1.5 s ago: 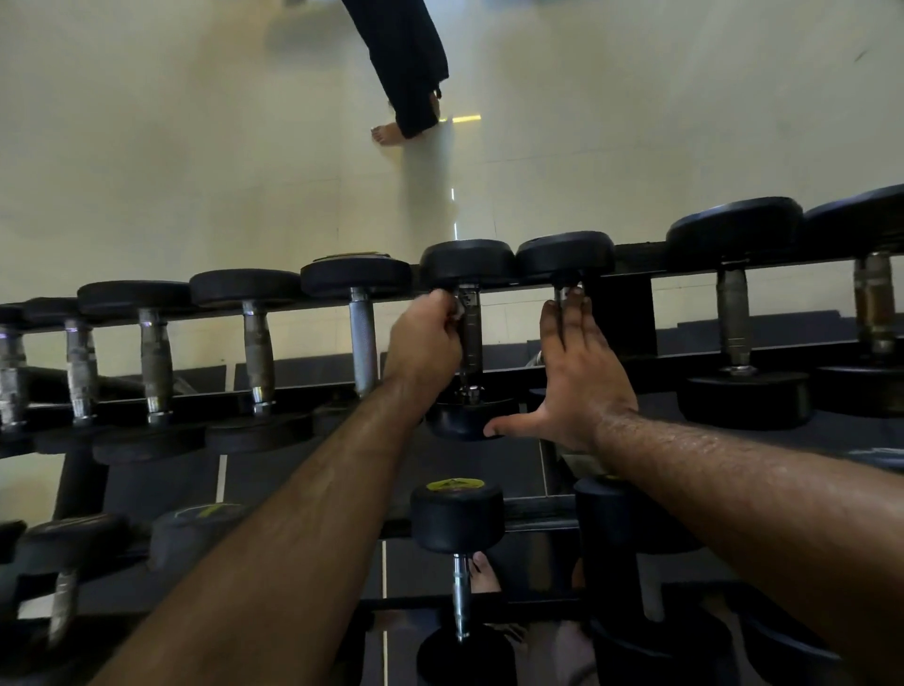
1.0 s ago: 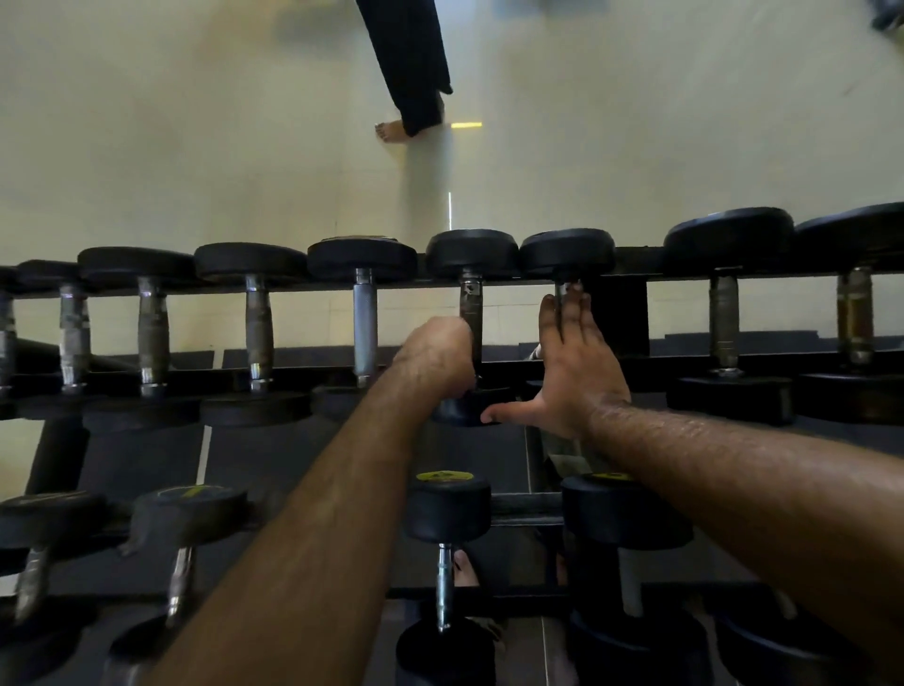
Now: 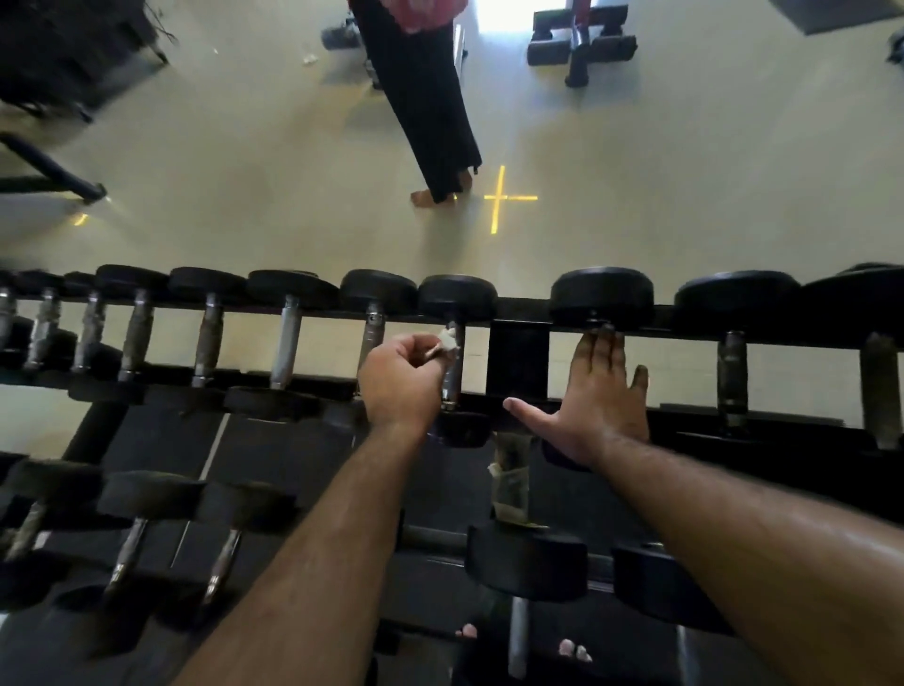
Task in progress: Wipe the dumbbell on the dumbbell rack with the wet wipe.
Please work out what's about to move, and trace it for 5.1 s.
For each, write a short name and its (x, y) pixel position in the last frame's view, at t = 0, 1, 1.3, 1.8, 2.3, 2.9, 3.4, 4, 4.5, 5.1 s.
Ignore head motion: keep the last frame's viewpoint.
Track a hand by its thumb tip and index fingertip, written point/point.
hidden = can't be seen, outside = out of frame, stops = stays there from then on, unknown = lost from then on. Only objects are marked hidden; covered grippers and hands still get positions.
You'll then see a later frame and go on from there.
white wet wipe: (445, 342) (458, 392) (454, 389) (447, 383) (440, 378) (430, 376) (488, 406) (443, 360) (392, 343) (353, 352)
left hand: (449, 346)/(441, 344) (452, 379)/(460, 383) (444, 356)/(464, 349) (459, 371)/(475, 369) (428, 378)/(443, 377) (434, 379)/(433, 377) (482, 410)/(481, 410) (432, 351)/(447, 354) (375, 348)/(387, 336) (335, 366)/(343, 346)
right hand: (505, 399)/(596, 327) (503, 409)/(572, 338) (502, 411)/(570, 338) (504, 412)/(570, 339) (504, 414)/(569, 340) (503, 415)/(568, 342) (505, 420)/(568, 349) (505, 420)/(567, 347) (421, 466)/(451, 381) (415, 440)/(416, 409)

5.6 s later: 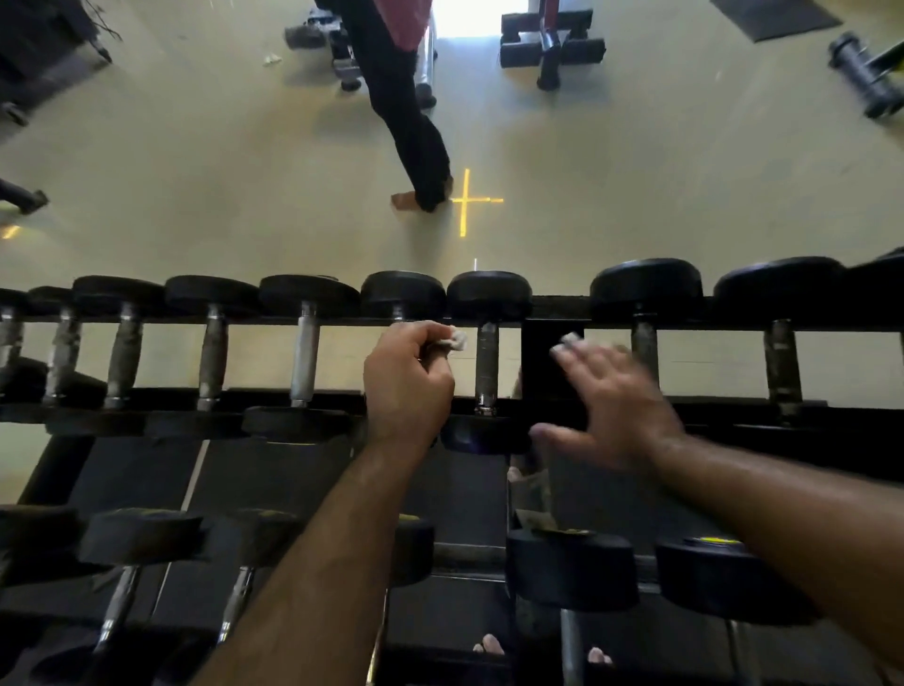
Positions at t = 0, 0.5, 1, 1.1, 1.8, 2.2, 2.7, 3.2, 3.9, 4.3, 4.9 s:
white wet wipe: (453, 341) (503, 410) (514, 387) (526, 397) (499, 319) (486, 357) (467, 379) (389, 343) (458, 334) (495, 323) (485, 370)
left hand: (439, 347)/(453, 332) (489, 401)/(503, 396) (513, 384)/(509, 380) (526, 393)/(523, 392) (485, 322)/(495, 315) (475, 352)/(484, 356) (449, 379)/(457, 367) (363, 354)/(369, 328) (438, 337)/(448, 324) (480, 329)/(491, 322) (462, 396)/(473, 401)
right hand: (530, 426)/(560, 338) (566, 400)/(626, 339) (563, 421)/(617, 359) (564, 423)/(618, 362) (563, 421)/(616, 363) (562, 419)/(616, 360) (563, 423)/(604, 350) (459, 442)/(450, 428) (489, 427)/(504, 358) (553, 414)/(631, 324) (551, 425)/(626, 330)

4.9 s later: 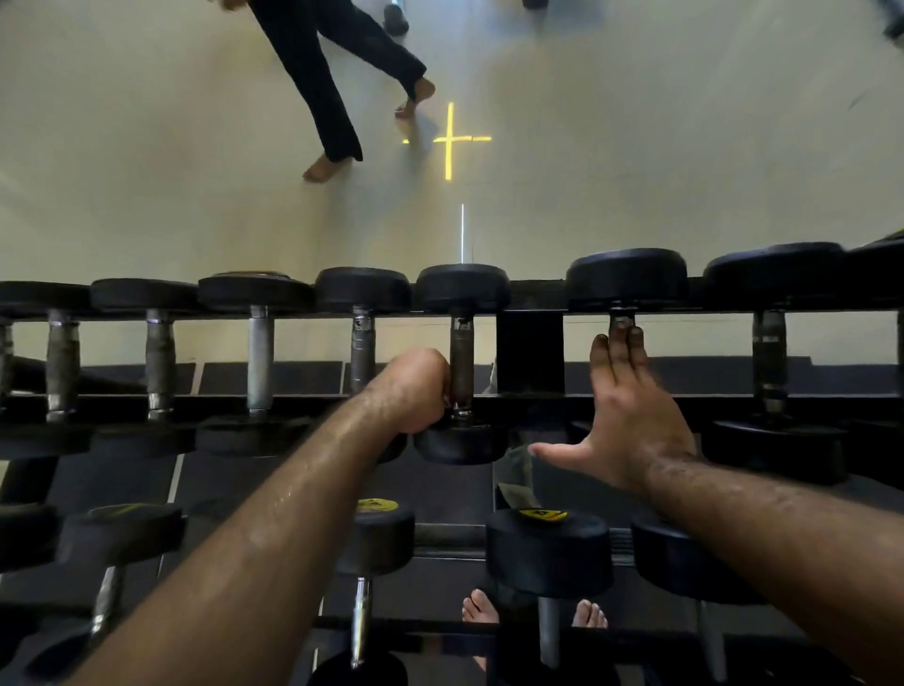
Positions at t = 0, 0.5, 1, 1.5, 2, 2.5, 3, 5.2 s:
white wet wipe: (453, 373) (445, 418) (453, 403) (466, 387) (481, 390) (488, 533) (495, 674) hidden
left hand: (429, 402)/(441, 407) (437, 411)/(442, 414) (443, 389)/(454, 394) (462, 387)/(466, 388) (466, 411)/(480, 397) outside/(625, 683) outside unknown
right hand: (521, 441)/(604, 328) (523, 446)/(601, 337) (528, 445)/(600, 340) (529, 447)/(598, 338) (525, 446)/(590, 342) (648, 666)/outside outside (581, 464)/(581, 456)

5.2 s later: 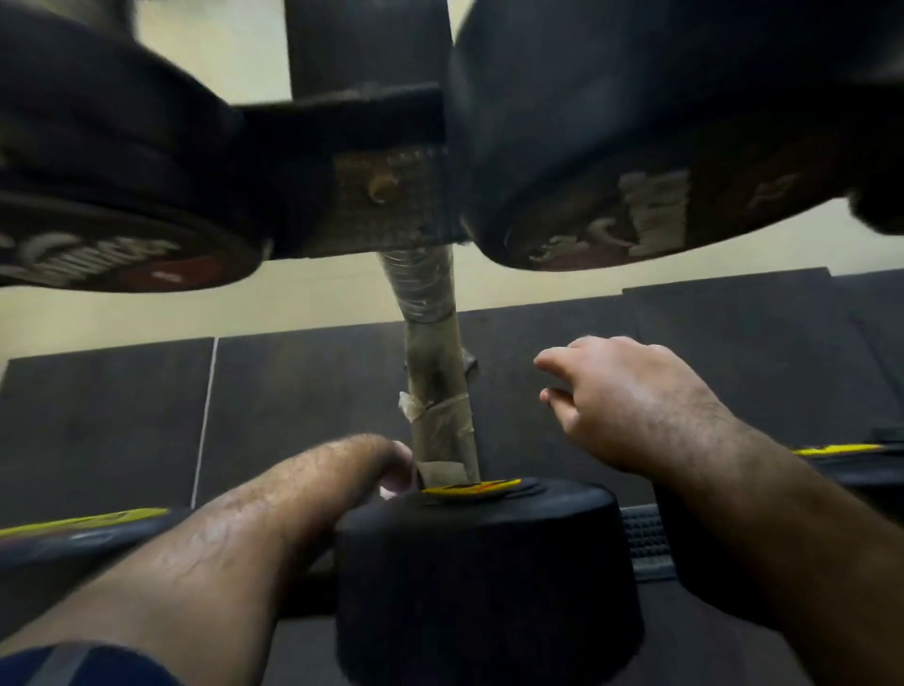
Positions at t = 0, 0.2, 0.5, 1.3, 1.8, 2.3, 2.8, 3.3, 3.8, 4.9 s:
white wet wipe: hidden (392, 476) (363, 460) hidden hidden hidden hidden hidden outside hidden
right hand: (539, 381)/(540, 372) (540, 377)/(565, 381) (534, 469)/(523, 466) unknown

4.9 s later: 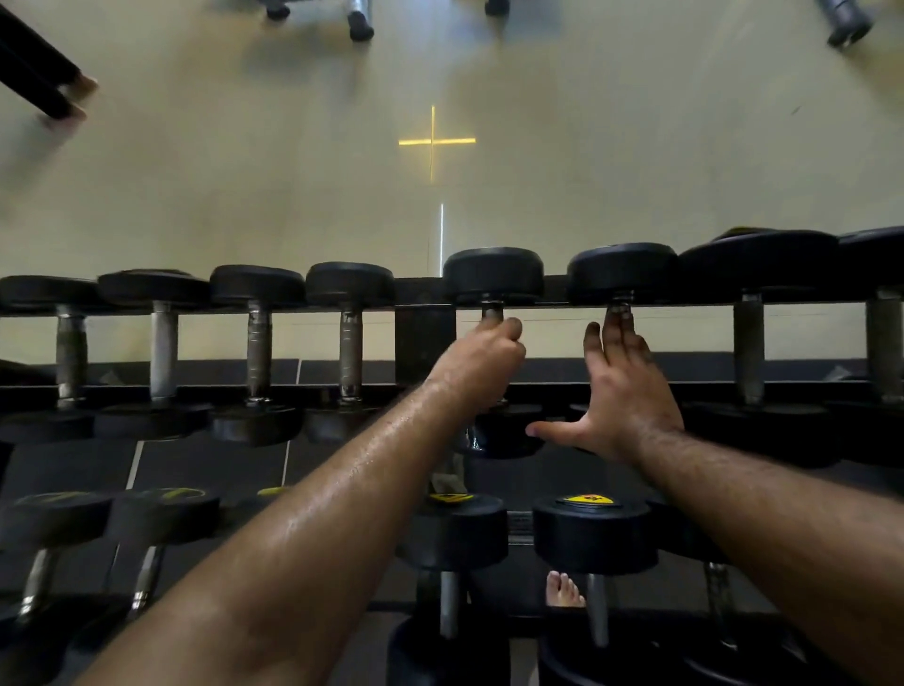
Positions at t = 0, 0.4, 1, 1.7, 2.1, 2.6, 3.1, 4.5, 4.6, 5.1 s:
white wet wipe: hidden hidden (520, 403) (510, 402) (503, 401) (399, 356) (405, 359) (484, 400) (477, 390) hidden
left hand: (502, 369)/(513, 362) (477, 386)/(484, 379) (509, 400)/(517, 396) (530, 399)/(540, 391) (495, 399)/(512, 395) (396, 362)/(397, 345) (392, 363)/(398, 347) (481, 400)/(484, 399) (472, 384)/(480, 378) (489, 333)/(502, 324)
right hand: (519, 422)/(595, 318) (521, 422)/(594, 317) (522, 423)/(593, 319) (527, 423)/(592, 322) (527, 424)/(591, 328) (425, 491)/(459, 436) (469, 457)/(461, 411) (522, 438)/(600, 321) stops

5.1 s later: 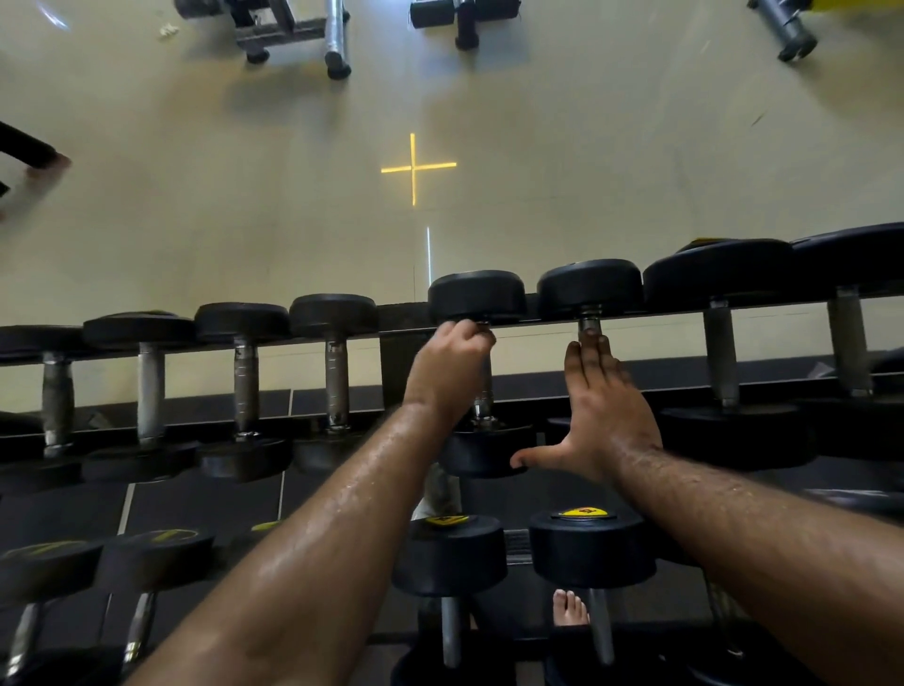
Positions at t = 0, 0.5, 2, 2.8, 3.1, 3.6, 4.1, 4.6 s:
white wet wipe: hidden hidden (383, 349) (487, 395) (466, 393) (497, 336) (512, 422) (487, 416)
left hand: (469, 353)/(481, 343) (496, 385)/(504, 371) (381, 345)/(385, 337) (476, 402)/(490, 395) (459, 393)/(468, 392) (489, 363)/(497, 352) (502, 422)/(514, 421) (487, 407)/(489, 409)
right hand: (504, 452)/(575, 337) (506, 452)/(574, 337) (459, 474)/(458, 439) (512, 439)/(586, 329) stops

